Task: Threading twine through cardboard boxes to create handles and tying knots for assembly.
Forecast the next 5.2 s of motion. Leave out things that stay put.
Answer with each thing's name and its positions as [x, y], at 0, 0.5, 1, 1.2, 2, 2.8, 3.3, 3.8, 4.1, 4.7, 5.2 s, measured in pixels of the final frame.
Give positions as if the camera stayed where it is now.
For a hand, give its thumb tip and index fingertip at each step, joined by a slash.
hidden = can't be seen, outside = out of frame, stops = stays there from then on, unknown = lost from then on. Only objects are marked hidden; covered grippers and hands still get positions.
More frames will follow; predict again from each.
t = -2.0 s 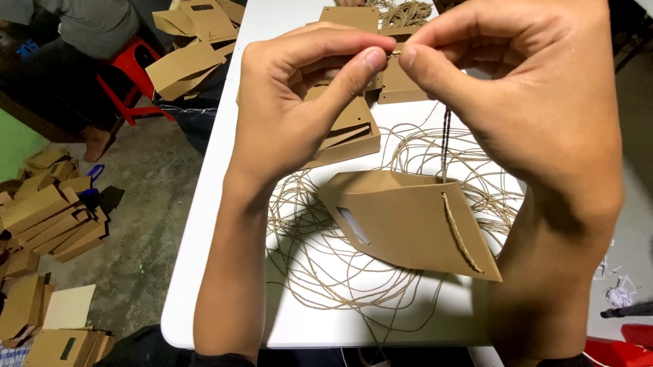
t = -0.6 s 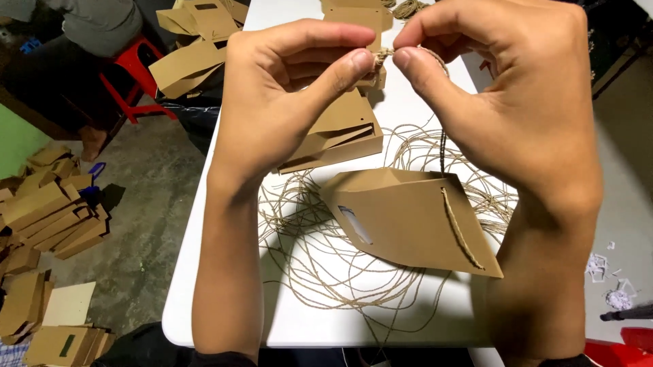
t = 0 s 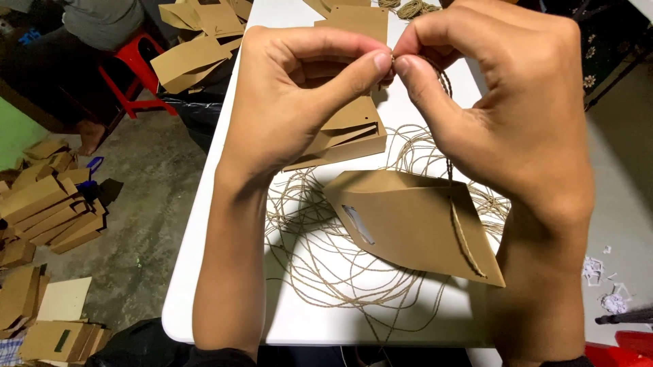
brown cardboard box with window: [413, 224] [413, 223] [414, 222] [413, 222] [390, 210] [403, 220] [402, 216] [427, 218] [413, 242] [404, 253] [400, 241]
twine handle piece: [394, 61] [396, 65] [381, 66] [379, 68] [405, 29] [398, 39] [389, 53] [394, 32] [385, 44] [381, 53] [372, 38]
left hand: [387, 63]/[391, 55] [392, 57]/[394, 54] [374, 52]/[377, 68] [363, 56]/[375, 72] [339, 45]/[363, 39] [395, 43]/[383, 35] [369, 56]/[355, 74] [352, 37]/[375, 16] [381, 58]/[383, 37] [378, 63]/[383, 43] [357, 47]/[362, 27]
right hand: [398, 46]/[403, 67] [389, 39]/[400, 57] [386, 49]/[397, 70] [386, 45]/[396, 64] [436, 7]/[434, 22] [419, 23]/[408, 41] [400, 37]/[399, 58] [409, 17]/[414, 28] [390, 25]/[400, 35] [389, 37]/[385, 52] [390, 30]/[391, 45]

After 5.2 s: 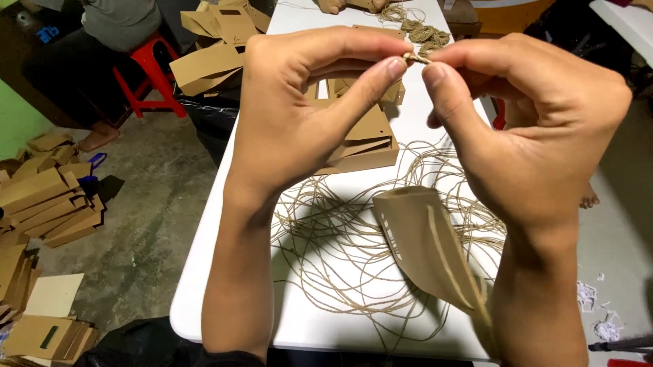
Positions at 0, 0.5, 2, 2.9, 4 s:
brown cardboard box with window: [426, 245] [443, 237] [432, 230] [431, 225] [429, 214]
twine handle piece: [414, 58] [421, 72] [404, 66] [403, 68] [391, 84]
left hand: [403, 65]/[409, 49] [418, 79]/[425, 65] [401, 68]/[402, 80] [395, 61]/[395, 67] [389, 76]/[392, 88]
right hand: [429, 53]/[428, 65] [429, 66]/[434, 85] [426, 63]/[414, 62] [412, 65]/[410, 77] [402, 75]/[402, 84]

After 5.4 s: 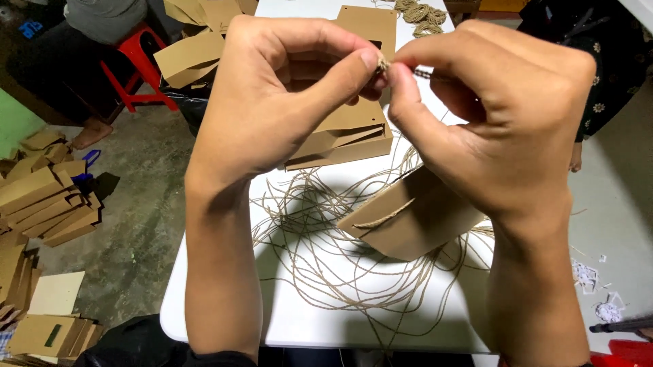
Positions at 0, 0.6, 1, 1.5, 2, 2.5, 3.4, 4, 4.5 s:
brown cardboard box with window: [413, 217] [406, 206] [408, 201] [409, 208] [412, 202] [416, 203] [415, 208] [410, 207] [417, 207]
twine handle piece: [385, 65] [373, 62] [384, 62] [399, 62] [391, 47] [379, 58] [377, 69] [381, 57] [399, 56]
left hand: [378, 56]/[380, 67] [367, 54]/[374, 75] [372, 49]/[372, 55] [386, 42]/[380, 49] [378, 31]/[373, 44] [372, 46]/[372, 60] [371, 62]/[376, 71] [378, 51]/[375, 62] [397, 54]/[399, 52]
right hand: [392, 53]/[399, 74] [386, 56]/[386, 62] [401, 52]/[386, 92] [424, 59]/[381, 103] [403, 47]/[392, 64] [384, 49]/[390, 66] [386, 57]/[395, 75] [399, 42]/[394, 57] [390, 43]/[403, 50]

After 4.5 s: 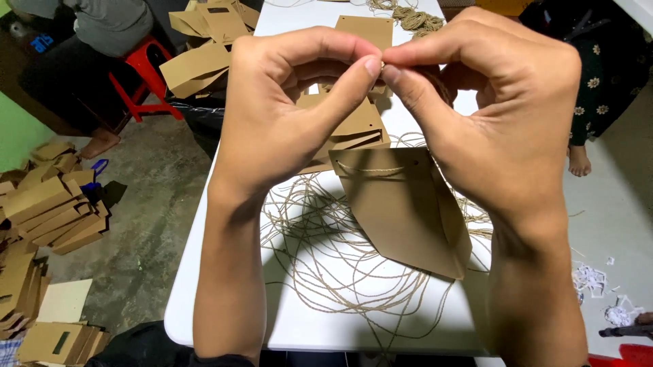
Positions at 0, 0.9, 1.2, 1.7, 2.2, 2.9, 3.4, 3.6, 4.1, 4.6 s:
twine handle piece: [383, 66] [391, 65] [434, 81] [438, 75] [390, 68] [394, 72] [397, 58] [397, 58] [447, 79] [407, 46]
left hand: [379, 65]/[383, 63] [386, 65]/[380, 64] [386, 67]/[380, 68] [393, 61]/[389, 61] [387, 67]/[387, 67] [388, 63]/[383, 75] [392, 51]/[401, 42] [387, 51]/[386, 51] [395, 63]/[386, 65] [397, 53]/[398, 65]
right hand: [376, 55]/[387, 61] [399, 57]/[397, 67] [395, 58]/[390, 72] [397, 46]/[402, 66] [394, 55]/[396, 70] [412, 41]/[407, 60] [403, 36]/[402, 51] [391, 59]/[399, 40] [396, 53]/[409, 67] [423, 26]/[425, 38]

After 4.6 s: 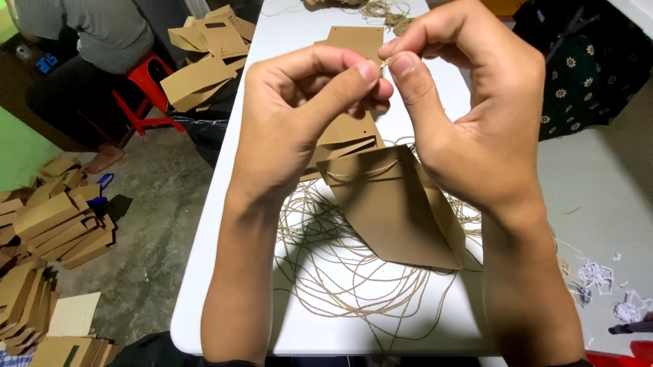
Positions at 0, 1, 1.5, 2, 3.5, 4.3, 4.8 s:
brown cardboard box with window: [394, 207] [404, 212] [408, 212] [406, 220] [407, 225] [407, 224] [416, 240]
twine handle piece: [385, 64] [431, 89] [438, 104] [404, 103] [393, 98] [396, 87] [400, 96]
left hand: [375, 71]/[378, 81] [378, 87]/[377, 81] [372, 79]/[368, 81] [394, 100]/[392, 104] [368, 83]/[394, 100] [395, 89]/[387, 91] [408, 107]/[390, 94]
right hand: [399, 46]/[401, 56] [391, 67]/[396, 83] [381, 76]/[369, 83] [407, 85]/[407, 123] [403, 68]/[432, 107] [404, 61]/[445, 93] [411, 60]/[458, 93]

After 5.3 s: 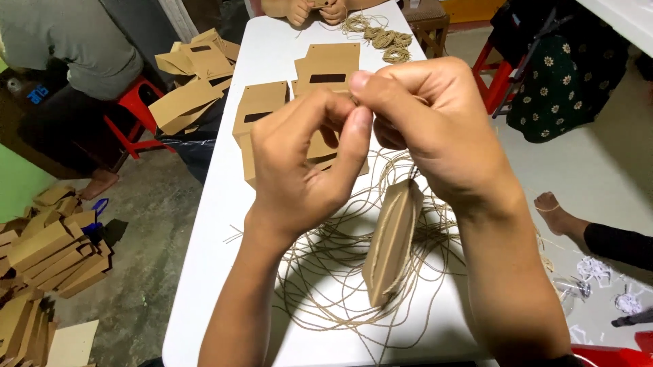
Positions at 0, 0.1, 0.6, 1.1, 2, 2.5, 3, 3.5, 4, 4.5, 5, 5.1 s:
brown cardboard box with window: [393, 241] [392, 238] [395, 214] [411, 220] [413, 255] [396, 227] [406, 256] [358, 184] [333, 158] [344, 141] [353, 145] [354, 151]
twine handle piece: [410, 178] [409, 171] [398, 185] [423, 148] [459, 142] [448, 129] [448, 104] [368, 76] [329, 49] [354, 50] [361, 53] [352, 60]
left hand: [361, 113]/[354, 138] [373, 122]/[364, 144] [386, 125]/[382, 148] [407, 150]/[415, 144] [458, 166]/[457, 215] [408, 124]/[451, 180] [406, 173]/[446, 127] [308, 72]/[315, 49] [270, 60]/[275, 41] [264, 61]/[277, 34] [286, 73]/[295, 39] [296, 75]/[307, 44]
right hand: [351, 78]/[397, 136] [354, 85]/[418, 130] [386, 88]/[432, 106] [410, 30]/[421, 85] outside/[514, 5] outside outside outside/[438, 35] [400, 30]/[398, 44] [431, 14]/outside [405, 21]/[432, 16] [391, 34]/[416, 30]

